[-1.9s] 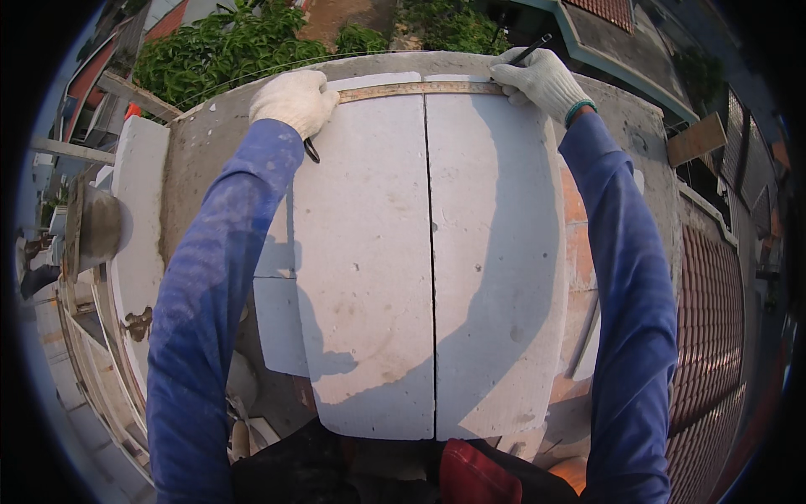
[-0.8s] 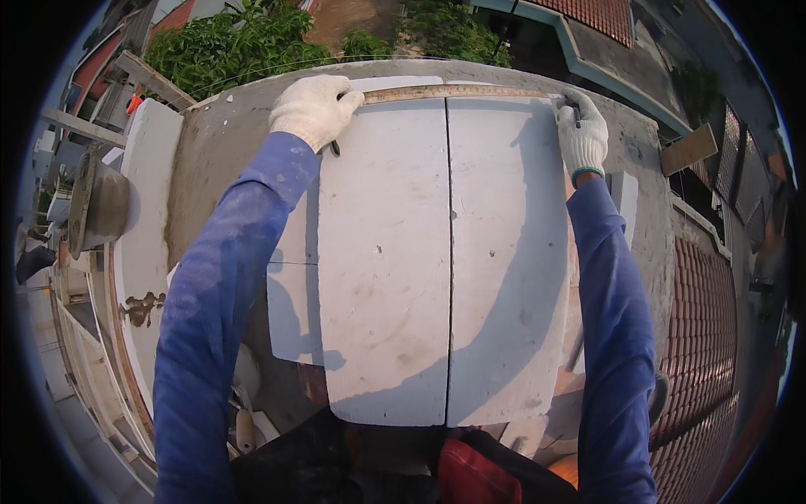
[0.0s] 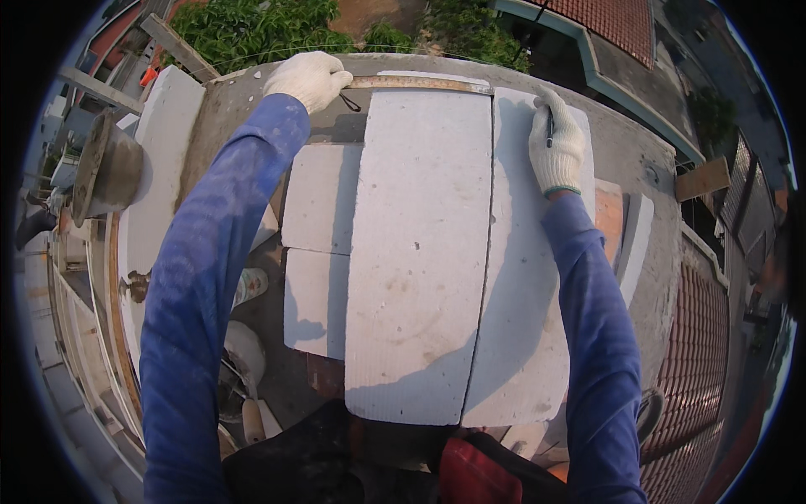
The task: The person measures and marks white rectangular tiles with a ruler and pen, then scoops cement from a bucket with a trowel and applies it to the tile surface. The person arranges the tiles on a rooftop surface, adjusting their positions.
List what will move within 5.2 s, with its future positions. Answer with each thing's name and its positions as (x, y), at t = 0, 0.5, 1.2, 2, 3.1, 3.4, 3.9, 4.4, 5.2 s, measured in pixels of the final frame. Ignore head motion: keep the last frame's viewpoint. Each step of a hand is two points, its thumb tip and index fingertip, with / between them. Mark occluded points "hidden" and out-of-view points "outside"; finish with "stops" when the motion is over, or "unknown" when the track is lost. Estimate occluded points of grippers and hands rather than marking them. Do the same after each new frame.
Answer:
yellow and black tape measure: (384, 82) (371, 82) (368, 83) (366, 84) (356, 107) (374, 82) (417, 104) (405, 78) (309, 273)
black pen: (549, 126) (473, 40) (470, 55) (468, 58) (617, 202) (598, 307) (579, 320) (576, 328) (585, 322)
left hand: (343, 76)/(333, 80) (344, 78)/(335, 85) (347, 80)/(336, 85) (346, 80)/(335, 84) (350, 102)/(338, 111) (347, 73)/(339, 75) (380, 96)/(370, 99) (376, 98)/(370, 103) (347, 212)/(330, 193)
right hand: (541, 107)/(540, 93) (446, 53)/(452, 53) (443, 67)/(454, 76) (443, 66)/(451, 71) (601, 178)/(600, 166) (588, 290)/(600, 284) (572, 302)/(580, 294) (569, 312)/(578, 304) (577, 307)/(588, 297)

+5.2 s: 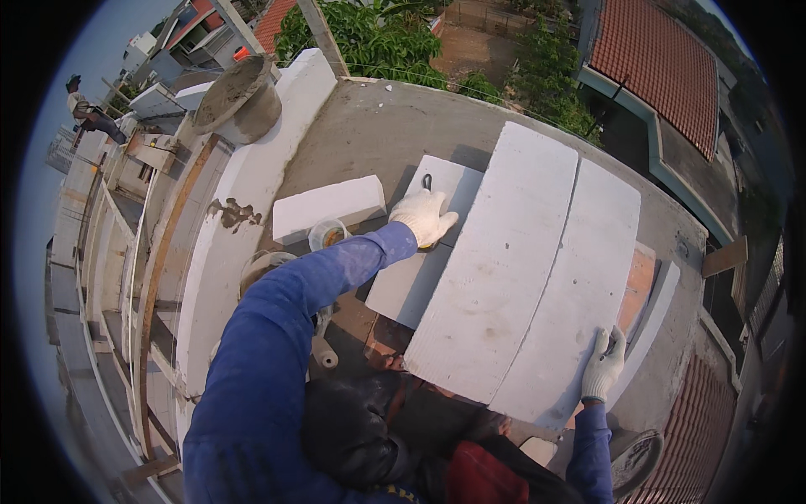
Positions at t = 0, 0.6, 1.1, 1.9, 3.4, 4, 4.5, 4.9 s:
left hand: (448, 216)/(435, 199) (450, 189)/(444, 168) (463, 198)/(459, 175) (494, 221)/(497, 179) (506, 238)/(503, 189) unknown

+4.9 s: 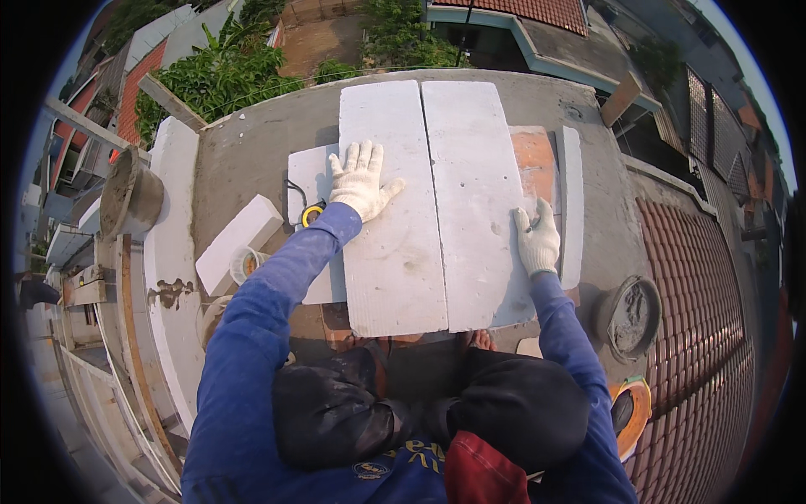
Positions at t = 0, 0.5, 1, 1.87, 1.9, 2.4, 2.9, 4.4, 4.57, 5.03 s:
black pen: (533, 223) (532, 225) (534, 224) (564, 215) (575, 214) (587, 215) hidden hidden hidden hidden
narrow white block offcut: (572, 205) (572, 205) (572, 205) (572, 205) (577, 181) (573, 182) (583, 243) (594, 259) stops
right hand: (521, 212)/(543, 202) (520, 212)/(541, 203) (521, 213)/(542, 203) (559, 202)/(563, 195) (568, 202)/(574, 197) (558, 211)/(586, 209) (565, 281)/(594, 274) (541, 298)/(539, 299) (536, 298)/(529, 298) (530, 296)/(525, 294)

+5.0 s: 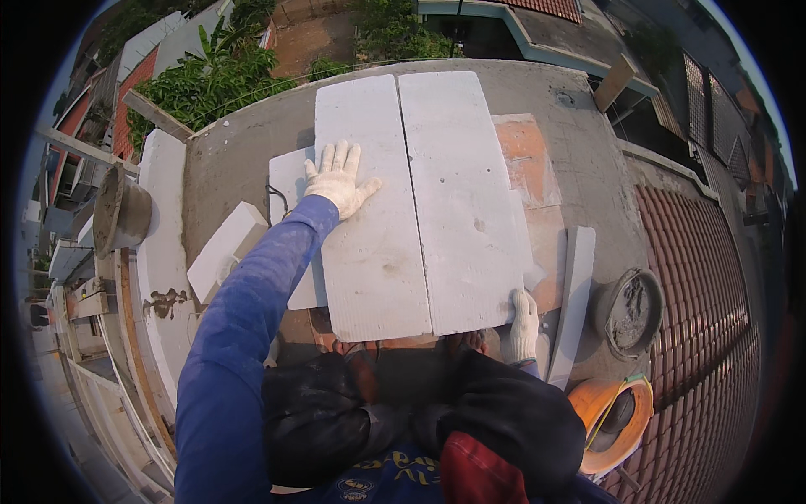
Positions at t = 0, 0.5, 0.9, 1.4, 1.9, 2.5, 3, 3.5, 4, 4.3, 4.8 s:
large white rectangular block: (462, 202) (485, 199) (486, 195) (487, 195) (485, 193) (484, 194) (485, 191) (478, 198) (516, 219) (523, 231) (525, 236)
right hand: (518, 293)/(514, 290) (562, 275)/(557, 275) (568, 266)/(577, 269) (537, 217)/(551, 209) (532, 216)/(537, 217) (528, 223)/(540, 212) (523, 220)/(538, 209) (515, 214)/(520, 210) (548, 242)/(543, 244) (551, 254)/(542, 256) (578, 275)/(579, 267)

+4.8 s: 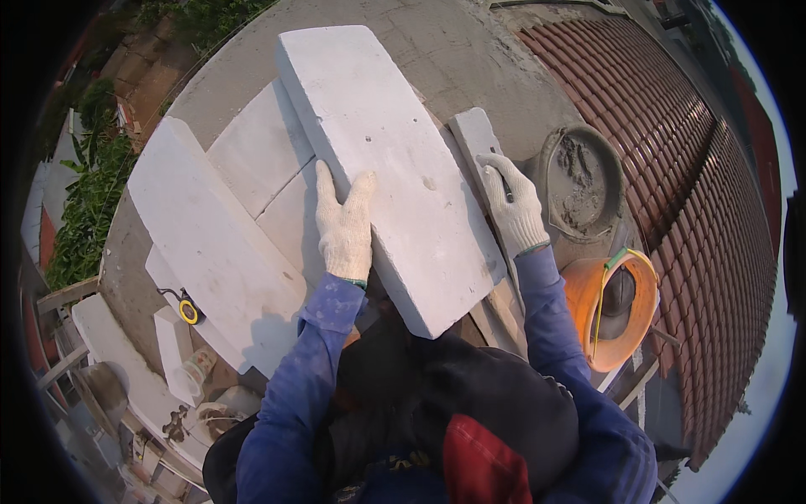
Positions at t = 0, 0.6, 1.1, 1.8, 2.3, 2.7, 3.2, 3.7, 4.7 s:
large white rectangular block: (390, 174) (390, 178) (406, 164) (414, 120) (397, 80) (396, 76) (380, 75) stops
narrow white block offcut: (479, 149) (494, 181) (524, 220) stops
left hand: (369, 174)/(329, 166) (369, 173)/(327, 168) (414, 174)/(354, 163) (404, 110)/(348, 108) (384, 79)/(341, 88) (374, 90)/(348, 104) (306, 98)/(265, 80) (213, 284)/(207, 283) (189, 313)/(177, 301)
right hand: (487, 177)/(486, 164) (506, 258)/(520, 238) (525, 293)/(539, 280) (503, 234)/(485, 226) (481, 178)/(472, 173) (470, 174)/(471, 170) (476, 188)/(497, 174) (349, 310)/(356, 281) (376, 318)/(380, 294)

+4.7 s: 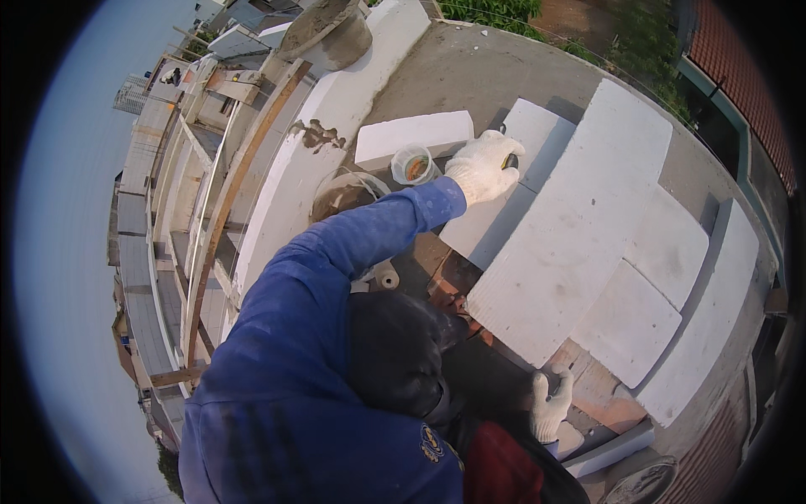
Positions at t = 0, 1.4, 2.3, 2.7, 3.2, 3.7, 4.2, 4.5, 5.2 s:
large white rectangular block: (583, 214) (583, 214) (581, 216) (575, 240) (586, 253) (677, 320) (691, 366) (695, 370) (698, 360)
left hand: (510, 173)/(513, 152) (379, 315)/(379, 306) (457, 187)/(462, 191) (561, 166)/(547, 180) (584, 175)/(587, 199) (699, 260)/(684, 258) (719, 317)/(705, 313) (718, 317)/(691, 310) (530, 164)/(511, 169)
right hand: (540, 375)/(553, 369) (574, 367)/(554, 368) (533, 341)/(538, 335) (559, 374)/(550, 368) (556, 393)/(568, 370) (601, 448)/(610, 423) (615, 474)/(612, 459) (628, 482)/(623, 465) (615, 466)/(609, 451)

